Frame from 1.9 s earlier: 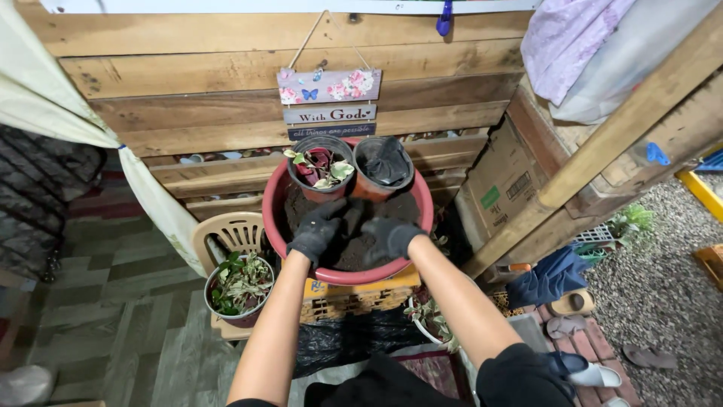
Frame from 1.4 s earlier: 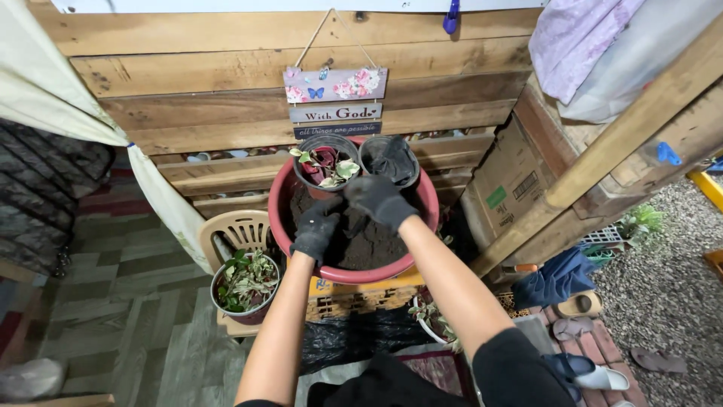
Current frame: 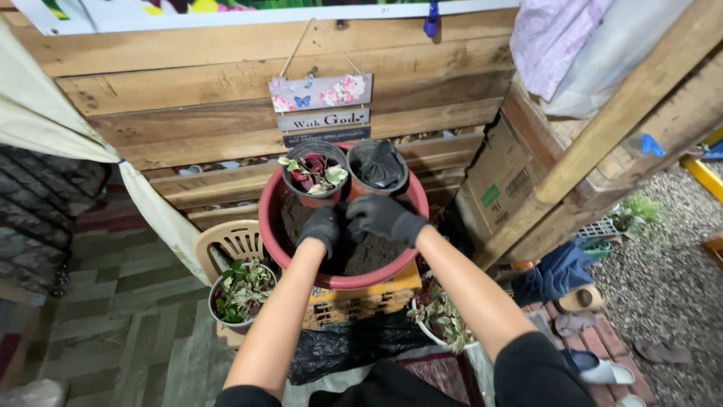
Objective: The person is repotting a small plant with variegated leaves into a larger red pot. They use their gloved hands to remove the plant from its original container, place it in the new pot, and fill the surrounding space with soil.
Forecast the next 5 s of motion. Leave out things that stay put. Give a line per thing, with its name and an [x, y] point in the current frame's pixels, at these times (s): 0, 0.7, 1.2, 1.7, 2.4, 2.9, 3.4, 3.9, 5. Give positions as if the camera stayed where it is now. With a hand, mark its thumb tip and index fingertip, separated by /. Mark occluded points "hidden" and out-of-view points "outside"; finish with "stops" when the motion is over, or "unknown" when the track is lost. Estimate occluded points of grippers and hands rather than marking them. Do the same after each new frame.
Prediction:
left hand: [341, 220]/[339, 214] [331, 219]/[336, 208] [333, 218]/[333, 206] [328, 222]/[331, 216] [345, 240]/[344, 234] [343, 218]/[337, 209] [326, 214]/[325, 203] [328, 212]/[320, 200] [327, 210]/[323, 214]
right hand: [360, 226]/[356, 219] [369, 250]/[366, 242] [337, 216]/[335, 210] [360, 263]/[364, 251] [341, 211]/[339, 202] [365, 238]/[370, 231] [365, 222]/[366, 221] [342, 211]/[354, 203] [356, 209]/[360, 207]

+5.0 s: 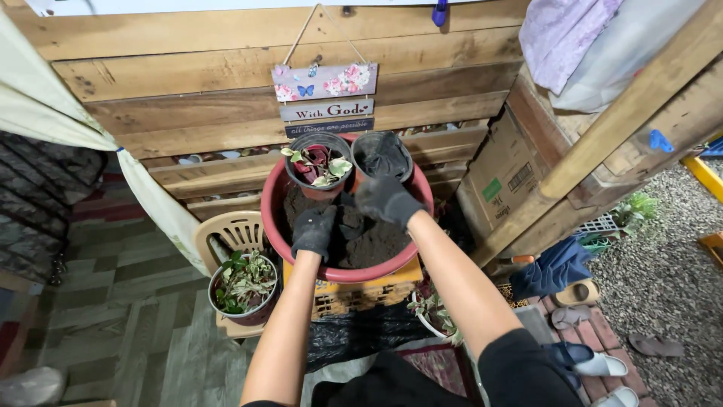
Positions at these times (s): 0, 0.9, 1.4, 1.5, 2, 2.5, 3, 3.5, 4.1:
left hand: [333, 208]/[329, 212] [336, 209]/[333, 211] [336, 206]/[334, 214] [336, 207]/[333, 210] [341, 222]/[335, 209] [335, 205]/[335, 211] [340, 216]/[335, 201] [337, 207]/[334, 207] [331, 204]/[329, 207]
right hand: [362, 207]/[366, 205] [361, 261]/[357, 261] [349, 201]/[342, 198] [350, 201]/[343, 196] [374, 258]/[369, 246] [348, 205]/[345, 199] [352, 217]/[357, 209] [361, 260]/[373, 245] [370, 226]/[364, 220]

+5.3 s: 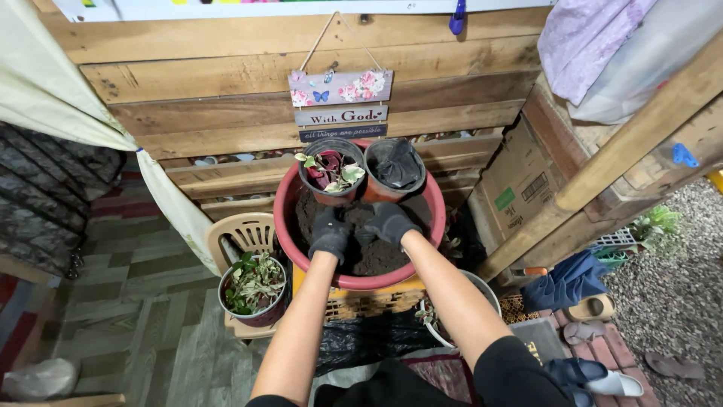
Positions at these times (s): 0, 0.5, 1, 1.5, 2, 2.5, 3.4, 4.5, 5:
green and cream variegated plant cutting: [343, 176] [343, 176] [343, 176] [343, 176] [343, 176] [343, 176] [352, 177] [364, 166] [302, 160]
dark red leafy plant cutting: [327, 165] [327, 165] [327, 165] [327, 165] [327, 165] [327, 165] [338, 162] [358, 152] [286, 145]
left hand: [351, 219]/[344, 206] [349, 211]/[345, 207] [348, 210]/[345, 210] [346, 206]/[344, 211] [359, 221]/[349, 206] [345, 202]/[338, 199] [352, 173]/[340, 164] [355, 192]/[354, 184] [294, 165]/[297, 167]
right hand: [365, 227]/[370, 213] [379, 250]/[386, 243] [378, 263]/[377, 259] [360, 208]/[359, 205] [354, 182]/[355, 179] [339, 142]/[342, 144] [376, 154]/[375, 152] [384, 188]/[378, 183] [353, 171]/[345, 167]

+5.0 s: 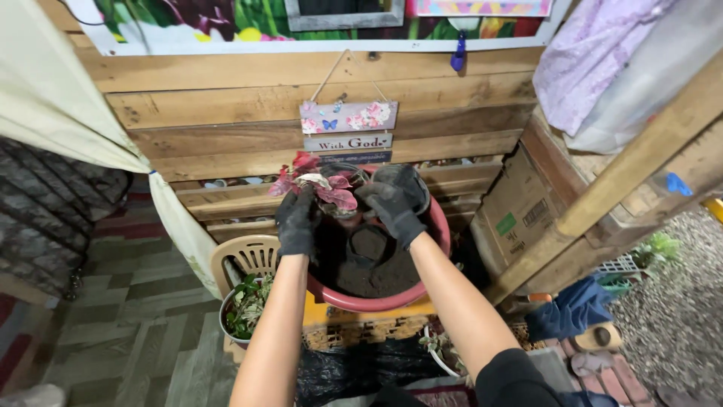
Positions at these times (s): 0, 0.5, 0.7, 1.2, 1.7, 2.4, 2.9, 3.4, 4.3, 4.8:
green and cream variegated plant cutting: [316, 185] [321, 203] [343, 199] [359, 206] [383, 167] [328, 200] [342, 197] [352, 208] [355, 221] [356, 216]
dark red leafy plant cutting: [303, 171] [313, 182] [336, 174] [357, 176] stops
left hand: [310, 189]/[312, 192] [320, 213]/[320, 203] [344, 210]/[342, 201] [368, 213]/[371, 207] [406, 250]/[411, 242] [347, 210]/[346, 213] [350, 206]/[346, 201] [371, 225]/[362, 216] [366, 234]/[359, 232] [365, 233]/[358, 233]
right hand: [365, 196]/[358, 192] [351, 194]/[340, 189] [375, 186]/[366, 182] [397, 216]/[384, 213] [389, 206]/[395, 206] [371, 235]/[371, 240] [385, 235]/[383, 231] [388, 239]/[391, 228] [383, 285]/[386, 273] [385, 276]/[383, 273]

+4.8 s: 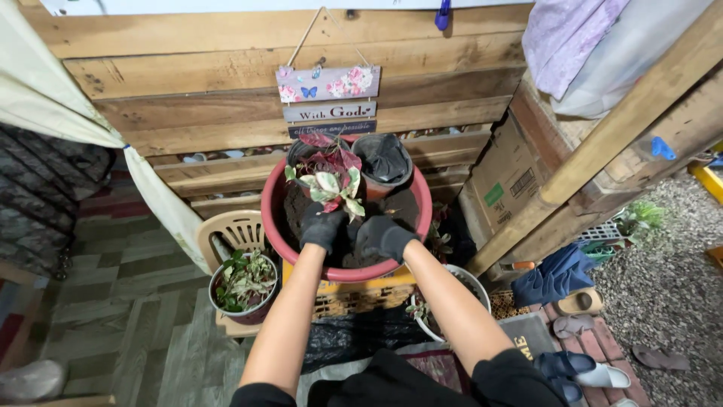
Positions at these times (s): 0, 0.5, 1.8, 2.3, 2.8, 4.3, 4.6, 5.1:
small black plastic nursery bag: [349, 225] [349, 225] [349, 225] [349, 208] [346, 211] [313, 178] [316, 175] [340, 183]
green and cream variegated plant cutting: [336, 191] [337, 190] [338, 187] [340, 186] [357, 209] [356, 220] [357, 220] [347, 195]
left hand: [343, 209]/[337, 208] [340, 201]/[331, 197] [345, 207]/[339, 203] [342, 205]/[338, 199] [338, 204]/[337, 195] [342, 207]/[340, 190] [346, 205]/[347, 191] [347, 205]/[344, 210]
right hand: [365, 251]/[363, 248] [361, 210]/[356, 205] [372, 213]/[365, 211] [382, 252]/[371, 244] [375, 227]/[374, 227] [347, 195]/[340, 185] [359, 212]/[348, 205] [385, 221]/[371, 200]

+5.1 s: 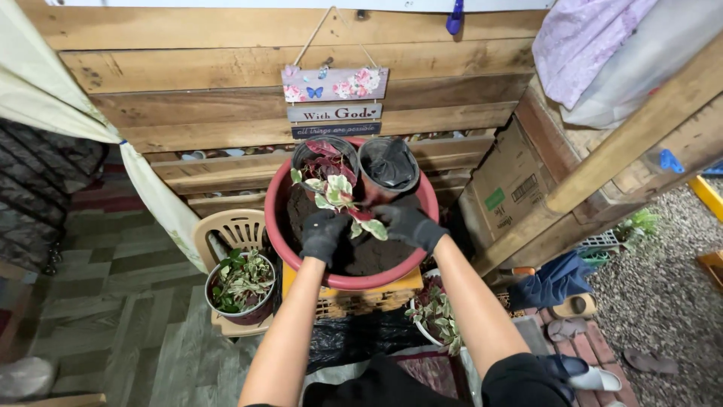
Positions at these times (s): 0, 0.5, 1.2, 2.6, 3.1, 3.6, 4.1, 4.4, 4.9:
green and cream variegated plant cutting: [347, 206] [346, 211] [346, 206] [342, 208] [346, 209] [346, 207] [356, 220] [351, 218] [348, 207]
left hand: [347, 217]/[343, 222] [348, 216]/[339, 221] [356, 235]/[350, 220] [349, 228]/[341, 224] [346, 228]/[335, 213] [346, 224]/[340, 218] [343, 232]/[345, 228] [343, 228]/[344, 223] [342, 216]/[339, 213]
right hand: [385, 233]/[371, 211] [364, 220]/[360, 210] [385, 236]/[383, 224] [354, 224]/[352, 212] [366, 231]/[363, 209] [361, 232]/[356, 215] [364, 237]/[362, 225] [358, 234]/[356, 226] [365, 212]/[357, 214]

